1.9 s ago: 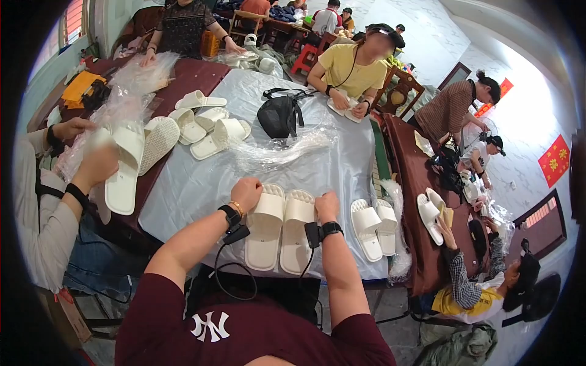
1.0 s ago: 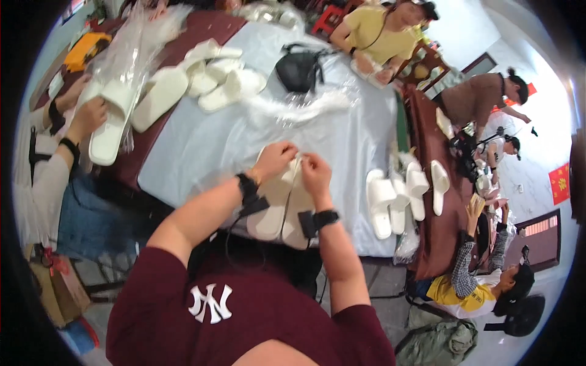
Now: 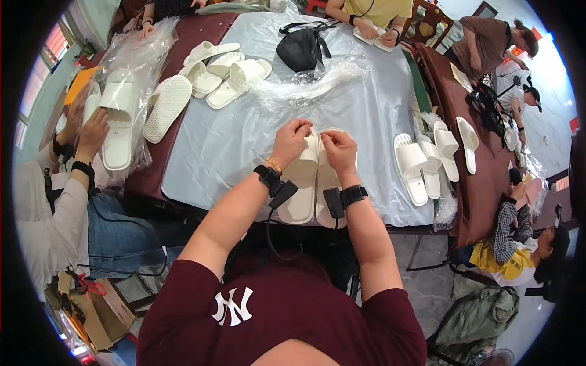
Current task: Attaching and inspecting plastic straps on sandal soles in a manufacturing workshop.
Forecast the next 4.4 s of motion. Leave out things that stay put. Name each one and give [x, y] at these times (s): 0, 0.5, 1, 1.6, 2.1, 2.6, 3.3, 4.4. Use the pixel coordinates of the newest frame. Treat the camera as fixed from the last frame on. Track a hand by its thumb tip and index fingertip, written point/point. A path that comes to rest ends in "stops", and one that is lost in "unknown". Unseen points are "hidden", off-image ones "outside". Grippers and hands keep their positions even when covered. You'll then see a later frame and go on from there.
left hand: [307, 126]/[310, 125] [310, 127]/[313, 128] [312, 128]/[314, 125] [314, 138]/[313, 133] [314, 134]/[314, 131] [308, 131]/[310, 131] [315, 138]/[313, 137] [314, 141]/[312, 139]

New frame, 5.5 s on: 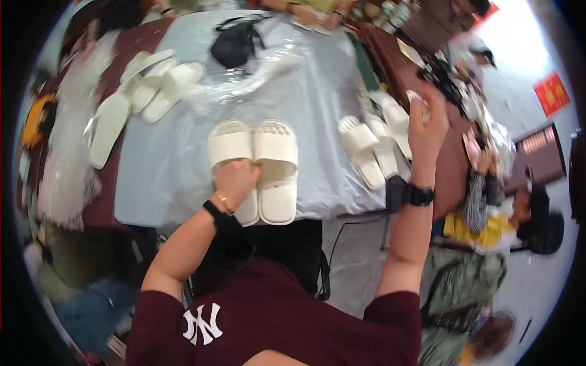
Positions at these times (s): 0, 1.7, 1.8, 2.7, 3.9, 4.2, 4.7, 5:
white slide sandal: [233, 165] [91, 135] stops
white slide sandal: [277, 171] [116, 141] stops
white slide sandal: [361, 152] [361, 156] [366, 160] [365, 147] [242, 182] stops
white slide sandal: [384, 146] [387, 147] [393, 152] [388, 141] [273, 169] stops
left hand: [264, 169]/[250, 173] [206, 188]/[204, 175] [206, 189]/[205, 177] [202, 199]/[202, 188] [241, 179]/[233, 153] [228, 146]/[224, 132] [221, 115]/[221, 116] [220, 115]/[220, 116]
right hand: [416, 99]/[423, 85] [379, 149]/[385, 152] [379, 151]/[386, 156] [383, 144]/[385, 140] [294, 183]/[302, 163] [306, 181]/[314, 165] [305, 167]/[310, 160] [307, 153]/[310, 145]

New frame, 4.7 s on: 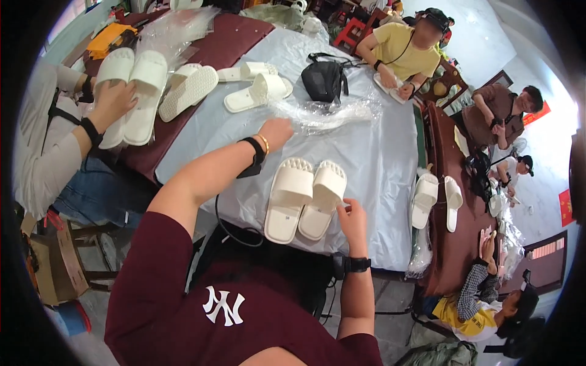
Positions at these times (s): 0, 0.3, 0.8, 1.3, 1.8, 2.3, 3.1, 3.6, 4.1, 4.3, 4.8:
thin clear plastic tie: hidden hidden [293, 126] [299, 129] [305, 134] [351, 163] [308, 210] [297, 221] [291, 210] stops
left hand: [283, 133]/[282, 135] [282, 134]/[281, 134] [282, 131]/[284, 131] [292, 133]/[291, 132] [300, 133]/[310, 118] [292, 136]/[301, 122] [303, 221]/[313, 208] [292, 225]/[296, 219] [273, 204]/[273, 205] [265, 199]/[265, 201] [264, 202]/[262, 206]
right hand: [339, 206]/[345, 202] [346, 195]/[351, 189] [312, 152]/[314, 144] [297, 135]/[299, 133] [306, 136]/[306, 135] [362, 168]/[358, 163] [313, 214]/[314, 209] [294, 222]/[296, 219] [308, 223]/[308, 220] [312, 224]/[314, 220] [313, 229]/[315, 225]

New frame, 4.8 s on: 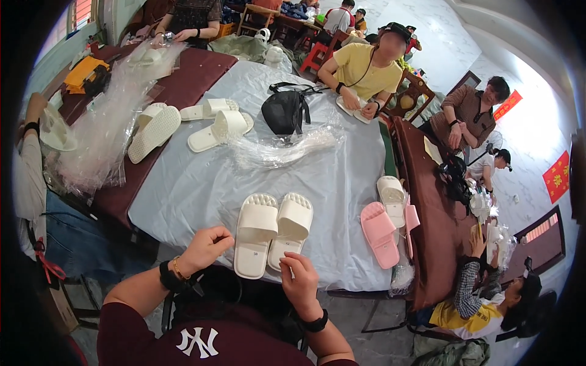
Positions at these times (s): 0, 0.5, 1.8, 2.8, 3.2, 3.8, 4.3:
thin clear plastic tie: [257, 250] [259, 255] [269, 243] [280, 204] [287, 194] [284, 195] [282, 196]
left hand: [231, 241]/[230, 245] [233, 247]/[230, 250] [251, 241]/[244, 242] [248, 197]/[245, 199] [255, 186]/[252, 186] [279, 195]/[282, 194] [277, 196]/[281, 195]
right hand: [282, 263]/[284, 259] [285, 272]/[287, 269] [286, 247]/[286, 246] [311, 207]/[312, 205] [317, 196]/[318, 193] [287, 200]/[287, 198] [287, 202]/[287, 200]

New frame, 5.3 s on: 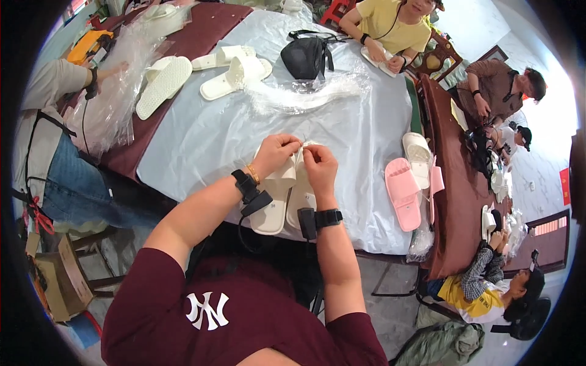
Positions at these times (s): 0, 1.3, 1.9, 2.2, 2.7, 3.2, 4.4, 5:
white slide sandal: [273, 194] [273, 194] [273, 194] [273, 194] [273, 194] [249, 183] [157, 80] hidden
white slide sandal: [303, 192] [303, 192] [303, 192] [303, 192] [303, 192] [288, 195] [172, 91] hidden
pink slide sandal: [403, 193] [403, 193] [403, 193] [403, 193] [403, 193] [403, 193] [400, 185] [394, 182]
pink slide sandal: [436, 186] [436, 186] [436, 186] [436, 186] [436, 186] [436, 186] [436, 186] [418, 175]
thin clear plastic tie: [302, 145] [300, 155] [299, 153] [298, 157] hidden hidden hidden hidden
left hand: [297, 144]/[300, 145] [298, 156]/[297, 154] [296, 157]/[294, 155] [294, 158]/[291, 157] [292, 148]/[286, 149] [275, 190]/[265, 188] [180, 134]/[180, 116] [205, 184]/[205, 174]
right hand: [307, 151]/[307, 149] [304, 158]/[304, 156] [301, 157]/[303, 155] [299, 162]/[301, 161] [311, 156]/[314, 150] [309, 179]/[309, 175] [401, 196]/[405, 194] [410, 184]/[416, 184]

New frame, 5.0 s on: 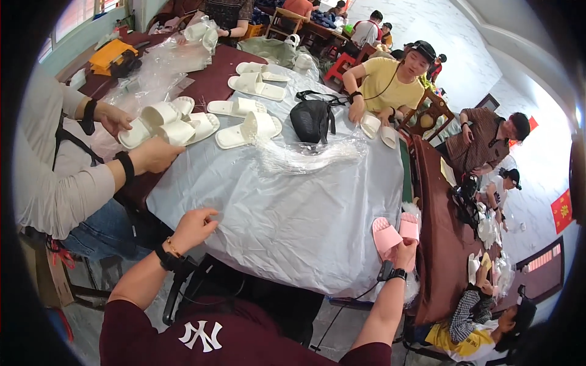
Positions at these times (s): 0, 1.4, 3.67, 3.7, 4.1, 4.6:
pink slide sandal: [386, 240] [393, 230] [280, 238] stops
pink slide sandal: [408, 233] [415, 235] [316, 246] stops
left hand: [216, 224]/[217, 214] [218, 232]/[219, 225] [271, 169]/[272, 169] [271, 169]/[271, 169] [279, 168]/[280, 167] [264, 126]/[264, 129]
right hand: [401, 241]/[407, 241] [404, 233]/[407, 228] [323, 251]/[329, 244] [323, 252]/[327, 244] [328, 206]/[334, 186] [292, 196]/[299, 173]

